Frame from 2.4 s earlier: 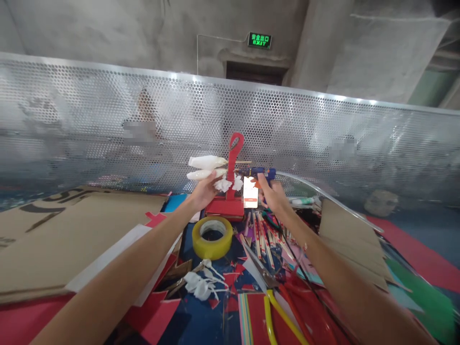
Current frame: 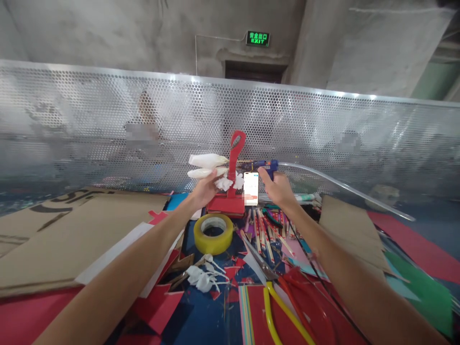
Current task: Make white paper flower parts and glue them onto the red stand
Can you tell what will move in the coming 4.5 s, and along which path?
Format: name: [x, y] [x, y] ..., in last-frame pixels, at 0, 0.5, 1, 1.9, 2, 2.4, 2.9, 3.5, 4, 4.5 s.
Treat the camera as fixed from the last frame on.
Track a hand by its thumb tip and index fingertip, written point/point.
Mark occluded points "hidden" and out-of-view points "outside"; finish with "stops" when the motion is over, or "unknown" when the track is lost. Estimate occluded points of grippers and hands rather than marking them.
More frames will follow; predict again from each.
blue hot glue gun: [267, 168] [268, 171] [263, 178] [254, 183] [254, 183] [257, 184] [256, 184] [264, 178] [270, 172] [271, 172]
right hand: [260, 168]/[262, 182] [261, 173]/[258, 182] [262, 173]/[257, 186] [257, 178]/[254, 190] [256, 178]/[254, 191] [260, 179]/[252, 186] [256, 177]/[251, 188] [258, 178]/[255, 192] [278, 169]/[258, 179] [284, 163]/[273, 161]

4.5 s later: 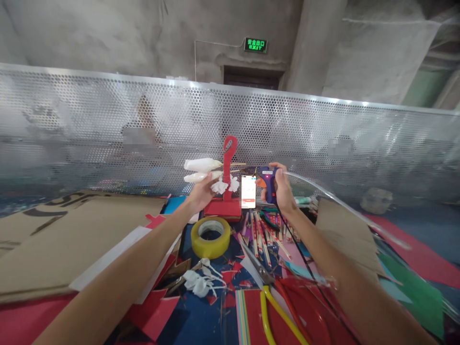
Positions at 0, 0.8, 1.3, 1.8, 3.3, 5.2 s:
blue hot glue gun: [267, 176] [268, 176] [267, 173] [263, 174] [247, 182] [262, 174]
right hand: [280, 167]/[270, 165] [283, 163]/[266, 163] [260, 171]/[260, 183] [255, 175]/[258, 189] [241, 187]/[246, 186] [256, 176]/[257, 193]

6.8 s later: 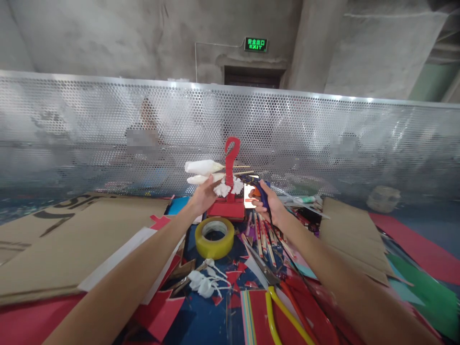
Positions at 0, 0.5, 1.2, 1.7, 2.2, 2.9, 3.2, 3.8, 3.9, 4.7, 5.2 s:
blue hot glue gun: [259, 186] [256, 184] [258, 183] [258, 183] [260, 180] [259, 180] [260, 181] [263, 185] [262, 185] [264, 187] [262, 196]
left hand: [214, 174]/[222, 176] [214, 174]/[224, 177] [214, 174]/[221, 175] [216, 177]/[218, 175] [213, 178]/[212, 176] [207, 174]/[202, 173] [207, 174]/[198, 171] [206, 185]/[198, 175] [204, 186]/[199, 177] [207, 184]/[200, 178] [199, 185]/[194, 179]
right hand: [260, 181]/[251, 192] [257, 177]/[255, 190] [256, 179]/[250, 189] [257, 177]/[252, 188] [257, 174]/[252, 185] [255, 176]/[252, 186] [257, 175]/[253, 186] [255, 197]/[256, 189] [252, 198]/[254, 190] [251, 199]/[255, 201] [254, 212]/[271, 214]

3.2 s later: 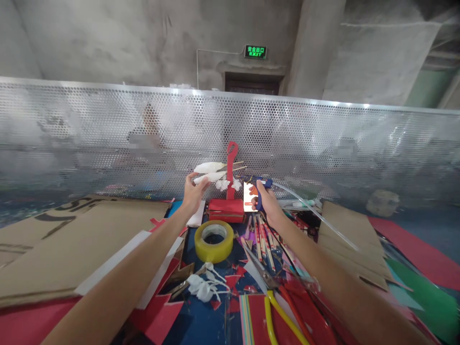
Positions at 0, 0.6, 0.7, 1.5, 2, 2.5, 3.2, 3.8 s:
blue hot glue gun: [259, 185] [262, 189] [261, 189] [263, 191] [261, 199] [260, 225] [267, 223] [267, 229]
left hand: [208, 178]/[198, 174] [206, 188]/[198, 179] [204, 190]/[199, 180] [207, 187]/[200, 181] [199, 188]/[194, 183] [214, 201]/[205, 202] [214, 209]/[215, 198] [217, 202]/[211, 198]
right hand: [256, 179]/[253, 189] [254, 201]/[255, 193] [252, 201]/[253, 194] [251, 202]/[255, 205] [253, 216]/[270, 217] [268, 244]/[282, 243] [279, 241]/[287, 240] [274, 249]/[284, 247]

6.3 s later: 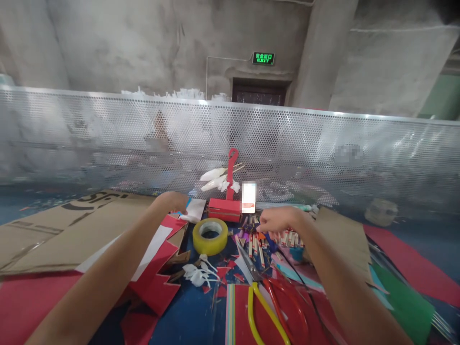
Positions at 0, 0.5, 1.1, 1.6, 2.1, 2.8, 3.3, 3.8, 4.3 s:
white paper sheet: [133, 251] [140, 255] [120, 262] [27, 301] [195, 258] [249, 322] outside outside [205, 340]
right hand: [257, 231]/[272, 237] [257, 231]/[264, 233] [259, 265]/[262, 261] [165, 244]/[179, 221] [231, 232]/[238, 214] [242, 246]/[242, 231] [236, 251]/[236, 232] [237, 249]/[234, 237] [245, 248]/[240, 234]

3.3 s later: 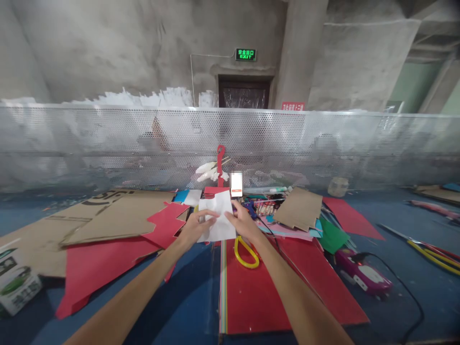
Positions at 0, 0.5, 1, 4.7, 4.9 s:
white paper sheet: [216, 217] [211, 217] [208, 216] [186, 196] [186, 196]
scissors with yellow and red handles: [242, 239] [242, 239] [242, 238] hidden [229, 222]
left hand: [217, 218]/[218, 217] [219, 218]/[217, 212] [216, 216]/[218, 210] [206, 205]/[196, 189] [205, 205]/[196, 189]

